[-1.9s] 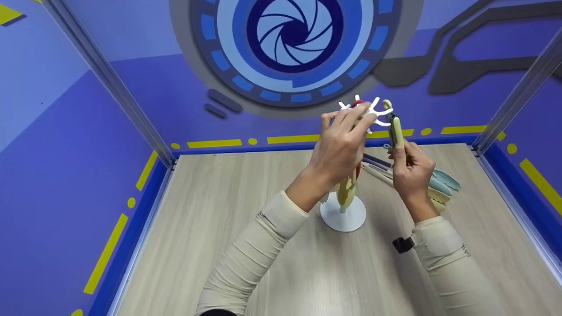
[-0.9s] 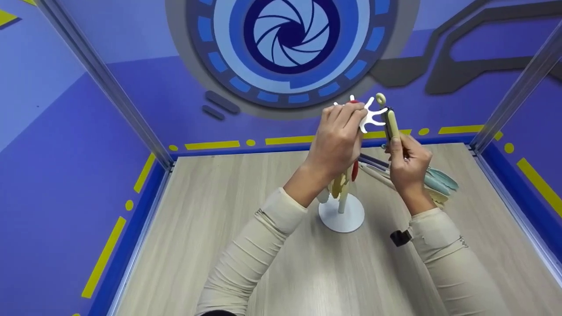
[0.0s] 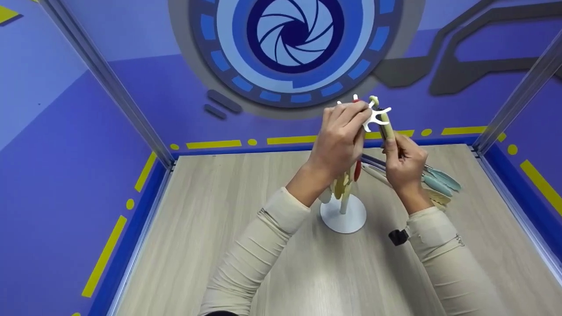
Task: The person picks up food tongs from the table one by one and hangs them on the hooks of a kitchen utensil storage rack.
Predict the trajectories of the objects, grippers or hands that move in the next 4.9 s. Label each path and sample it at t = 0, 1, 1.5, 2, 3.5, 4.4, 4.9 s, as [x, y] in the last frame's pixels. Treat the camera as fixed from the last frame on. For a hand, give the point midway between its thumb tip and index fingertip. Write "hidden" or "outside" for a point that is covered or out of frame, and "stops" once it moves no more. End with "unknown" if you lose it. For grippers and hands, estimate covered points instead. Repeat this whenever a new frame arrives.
pale yellow-green tongs: [387, 135] [375, 138] [372, 138] [371, 139] [369, 143] stops
cream tongs with yellow tips: [387, 180] [387, 180] [387, 180] [387, 180] [387, 180] [397, 187] [397, 186]
right hand: [389, 143] [374, 149] [369, 149] [370, 151] [404, 155] [398, 187] [400, 188]

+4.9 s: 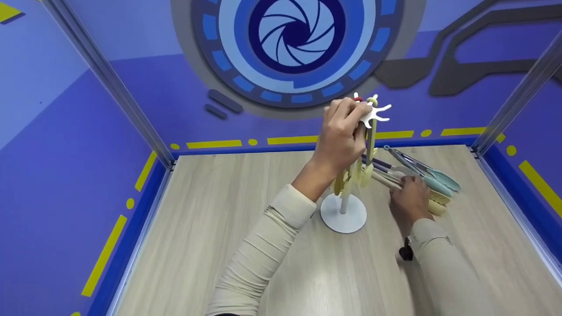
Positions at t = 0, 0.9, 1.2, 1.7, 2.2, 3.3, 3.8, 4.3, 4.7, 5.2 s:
cream tongs with yellow tips: [400, 185] [400, 192] [400, 191] [401, 190] [403, 181] [400, 152] [397, 142] [400, 141] [398, 139] [394, 140]
right hand: [399, 188] [393, 196] [392, 196] [394, 194] [401, 188] [399, 162] [396, 155] stops

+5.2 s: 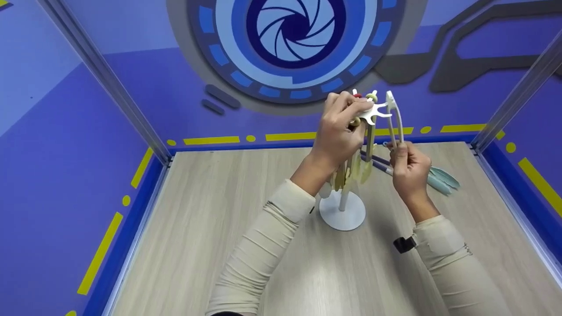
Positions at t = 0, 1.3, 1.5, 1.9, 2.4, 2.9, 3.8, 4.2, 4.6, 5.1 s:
cream tongs with yellow tips: [397, 138] [383, 139] [384, 139] [384, 137] [383, 133] [380, 135] [375, 138] [373, 142] stops
right hand: [396, 149] [378, 153] [377, 152] [376, 151] [376, 148] [373, 146] [366, 146] [373, 152] [387, 159] [397, 171]

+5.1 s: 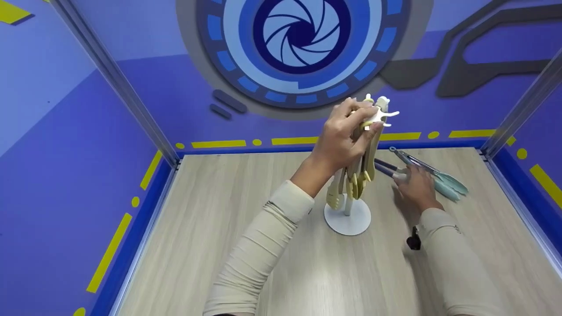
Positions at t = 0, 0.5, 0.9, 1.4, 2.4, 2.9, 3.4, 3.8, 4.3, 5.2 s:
dark blue tongs with white tips: [391, 170] [388, 177] [385, 182] [384, 183] [387, 182] [388, 179] [396, 161] [400, 151] [410, 131] [400, 124]

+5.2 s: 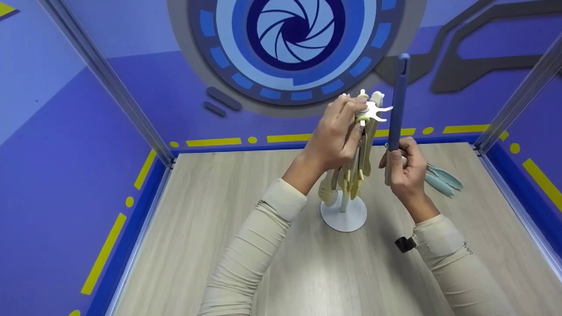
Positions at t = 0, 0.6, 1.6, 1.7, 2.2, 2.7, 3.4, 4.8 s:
dark blue tongs with white tips: [396, 118] [382, 130] [381, 142] [379, 142] [378, 140] [377, 137] [378, 137] [379, 132]
right hand: [392, 151] [382, 156] [377, 161] [376, 160] [373, 159] [371, 156] [371, 159] [411, 164]

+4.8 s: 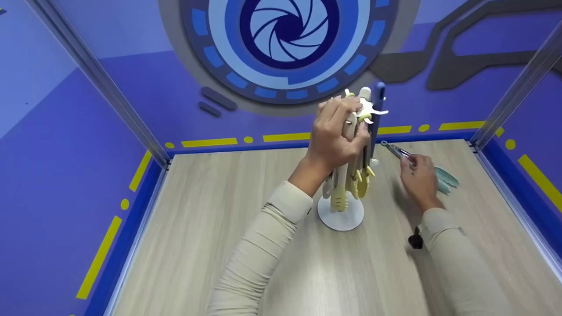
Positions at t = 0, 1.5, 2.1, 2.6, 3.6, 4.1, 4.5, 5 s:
steel tongs with teal tips: [421, 167] [419, 170] [419, 174] [418, 178] [414, 180] [407, 170] [406, 166] [407, 159]
right hand: [407, 161] [427, 175] [427, 180] [424, 184] [415, 186] [409, 179] [405, 177] [405, 172]

